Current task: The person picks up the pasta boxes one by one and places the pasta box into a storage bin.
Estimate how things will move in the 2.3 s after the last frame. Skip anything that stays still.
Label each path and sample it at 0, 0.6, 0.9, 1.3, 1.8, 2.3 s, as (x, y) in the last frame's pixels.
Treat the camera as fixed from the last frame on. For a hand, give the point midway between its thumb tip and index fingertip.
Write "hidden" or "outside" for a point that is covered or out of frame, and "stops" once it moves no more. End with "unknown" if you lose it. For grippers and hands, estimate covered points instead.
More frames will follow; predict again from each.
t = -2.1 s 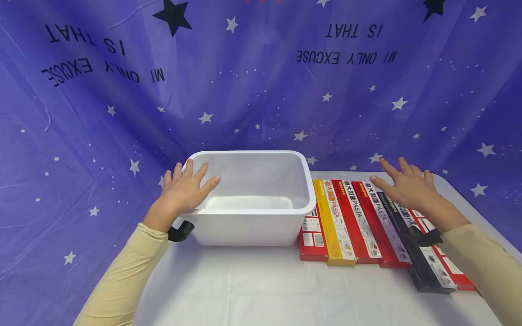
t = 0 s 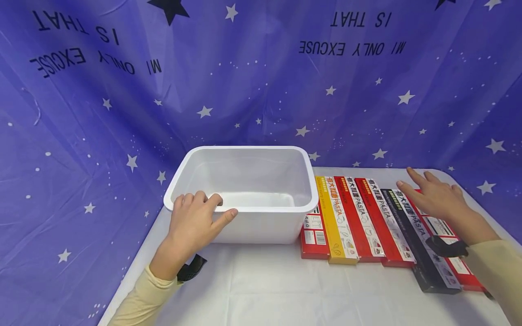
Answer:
right hand: (406, 175) (412, 181) (425, 185) (449, 196) (471, 220) (477, 243)

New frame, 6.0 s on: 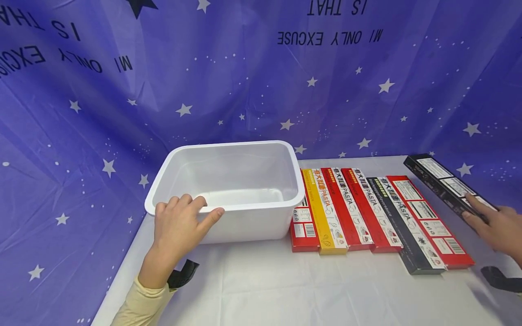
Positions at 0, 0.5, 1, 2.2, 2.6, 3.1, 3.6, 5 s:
black pasta box with white labels: (451, 187) (421, 167) (388, 150) (305, 142) (277, 148) (251, 161) (242, 170) (233, 183)
right hand: (470, 198) (443, 180) (413, 161) (328, 148) (301, 151) (271, 160) (255, 169) (240, 182)

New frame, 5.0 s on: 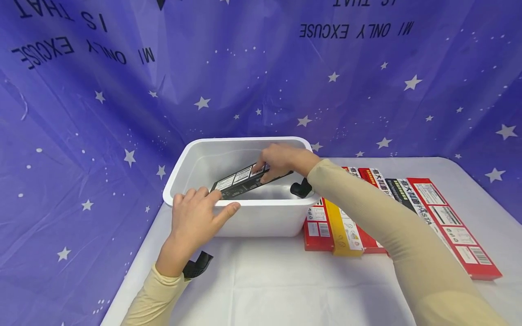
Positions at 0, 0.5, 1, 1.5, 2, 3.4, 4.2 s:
black pasta box with white labels: (249, 178) (247, 179) (247, 179) (246, 180) (246, 180) (253, 192) (253, 192)
right hand: (256, 178) (253, 180) (251, 182) (251, 180) (253, 181) (252, 173) (255, 163)

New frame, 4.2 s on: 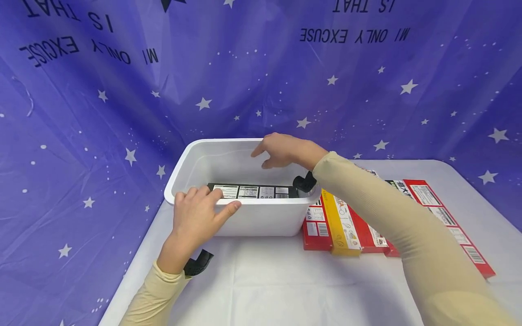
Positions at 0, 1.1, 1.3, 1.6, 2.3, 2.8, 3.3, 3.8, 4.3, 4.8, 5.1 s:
right hand: (256, 163) (354, 150) (376, 154) (408, 164) (459, 192) (467, 211) (467, 222) (460, 230) (452, 233) (450, 231) (451, 229)

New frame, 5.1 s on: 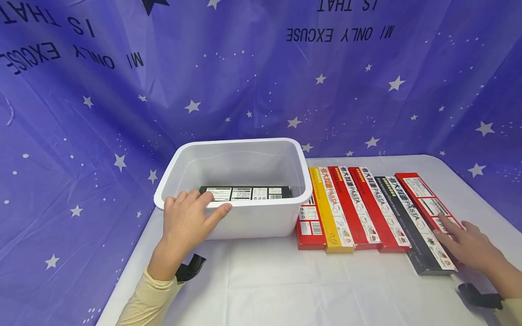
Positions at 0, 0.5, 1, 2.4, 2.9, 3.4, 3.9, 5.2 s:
red pasta box with white labels: (435, 213) (432, 207) (432, 207) (432, 175) (398, 158) (364, 147) (337, 139) (265, 149)
right hand: (441, 223) (441, 223) (444, 221) (446, 189) (417, 171) (385, 159) (361, 148) (287, 155)

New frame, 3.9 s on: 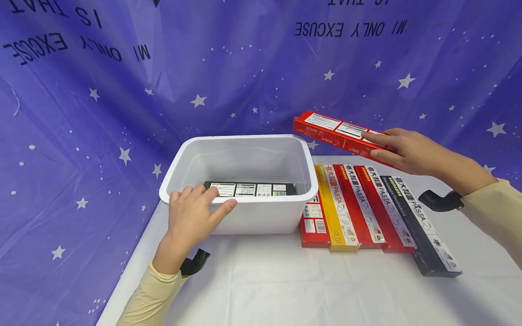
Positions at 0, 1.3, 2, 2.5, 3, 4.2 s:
red pasta box with white labels: (344, 137) (271, 146) (255, 152) (247, 155) (243, 157) (240, 170)
right hand: (369, 147) (293, 152) (273, 157) (262, 158) (255, 159) (242, 172)

